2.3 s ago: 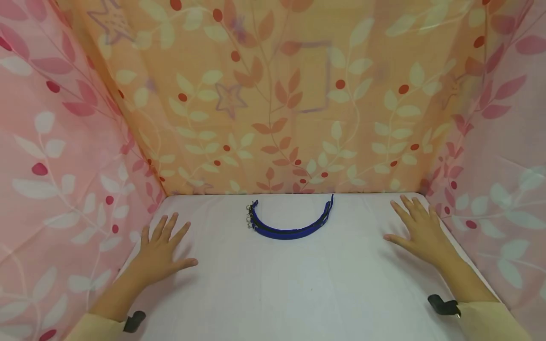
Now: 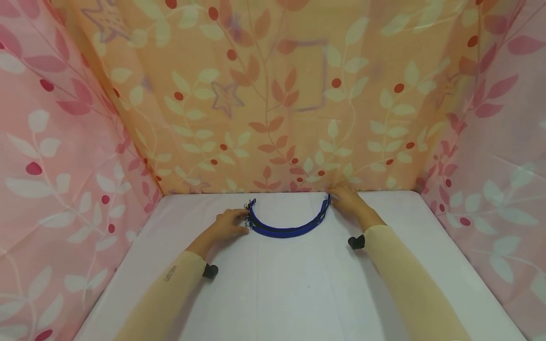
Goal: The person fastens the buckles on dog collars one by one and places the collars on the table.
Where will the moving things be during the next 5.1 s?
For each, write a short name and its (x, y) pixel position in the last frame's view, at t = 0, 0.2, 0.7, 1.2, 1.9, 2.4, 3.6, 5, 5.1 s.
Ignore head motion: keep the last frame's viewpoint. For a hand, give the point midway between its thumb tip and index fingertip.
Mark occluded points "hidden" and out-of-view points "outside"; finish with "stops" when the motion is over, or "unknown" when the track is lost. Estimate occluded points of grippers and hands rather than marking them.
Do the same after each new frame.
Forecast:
blue dog collar with metal buckle: (287, 235) (287, 235) (292, 245) (292, 253) (291, 249) (289, 241) (289, 249) (295, 278) (296, 279)
left hand: (247, 222) (248, 222) (246, 232) (242, 237) (234, 233) (228, 225) (230, 219) (274, 241) (277, 243)
right hand: (329, 197) (330, 200) (338, 207) (344, 215) (354, 217) (355, 211) (348, 210) (298, 249) (296, 251)

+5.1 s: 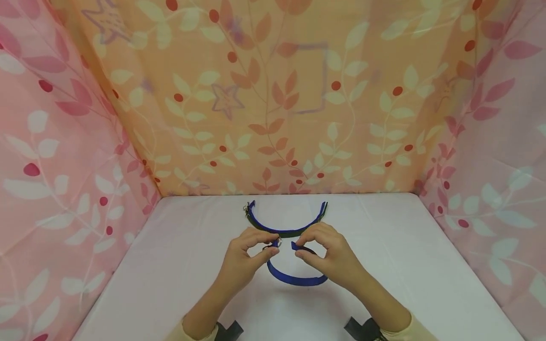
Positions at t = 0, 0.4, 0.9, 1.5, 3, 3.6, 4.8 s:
blue dog collar with metal buckle: (297, 280) (295, 281) (288, 280) (284, 270) (291, 272) (288, 270) (290, 281)
left hand: (278, 245) (286, 257) (276, 247) (273, 242) (278, 248) (276, 246) (287, 254)

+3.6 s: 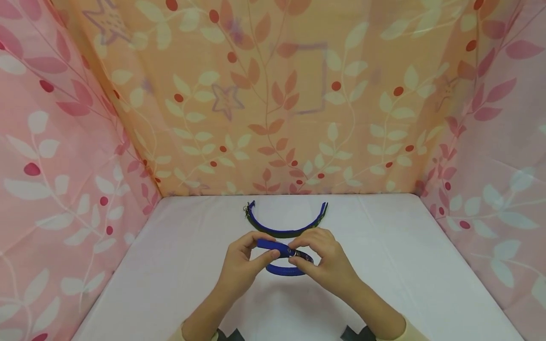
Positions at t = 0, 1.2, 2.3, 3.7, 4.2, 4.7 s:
blue dog collar with metal buckle: (287, 271) (289, 282) (289, 281) (284, 303) (279, 300) (284, 295)
left hand: (275, 247) (286, 255) stops
right hand: (288, 256) (296, 250) (297, 246) (303, 254) (300, 258) (291, 258)

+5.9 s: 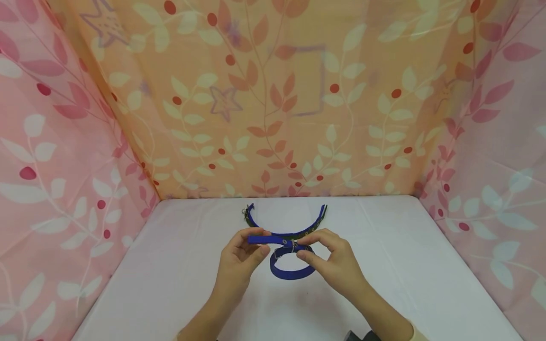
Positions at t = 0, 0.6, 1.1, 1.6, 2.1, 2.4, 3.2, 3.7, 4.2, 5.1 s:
blue dog collar with metal buckle: (291, 274) (288, 282) (289, 285) (290, 287) (289, 285) (288, 281) (284, 290) (283, 292) (282, 294) (283, 289)
left hand: (267, 242) (281, 252) (283, 255) (286, 258) (286, 260) (280, 256) (283, 259) stops

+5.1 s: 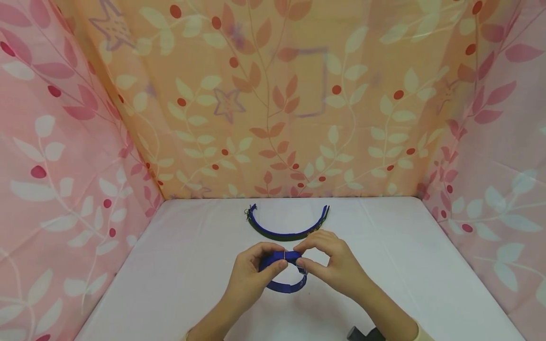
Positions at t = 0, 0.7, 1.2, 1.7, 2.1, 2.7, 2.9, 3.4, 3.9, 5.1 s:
blue dog collar with metal buckle: (285, 287) (284, 274) (282, 263) (286, 256) (287, 247) (285, 248) (286, 244) (286, 233) (286, 224) (267, 224)
left hand: (285, 258) (279, 254) (272, 251) (273, 256) (269, 252) (270, 250) (270, 250) (269, 239) (267, 236) (250, 246)
right hand: (295, 259) (295, 266) (301, 260) (306, 257) (309, 254) (306, 249) (305, 249) (306, 242) (306, 238) (285, 242)

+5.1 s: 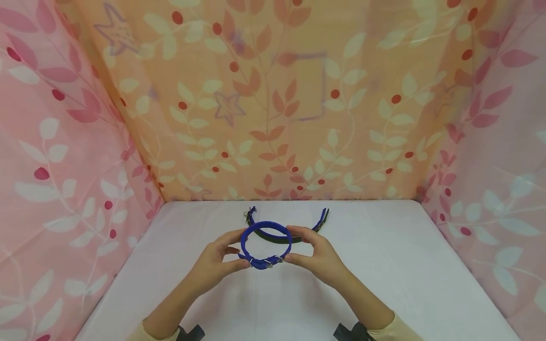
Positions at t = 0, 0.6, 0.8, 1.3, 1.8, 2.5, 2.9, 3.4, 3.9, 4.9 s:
blue dog collar with metal buckle: (266, 225) (244, 227) (237, 228) (228, 230) (226, 233) stops
left hand: (249, 248) (226, 248) (220, 248) (212, 250) (210, 251) (209, 252) (209, 253) (208, 254) (212, 239) (238, 223)
right hand: (284, 244) (259, 245) (252, 244) (241, 245) (237, 249) (236, 251) (237, 252) (240, 254) (256, 251) (319, 221)

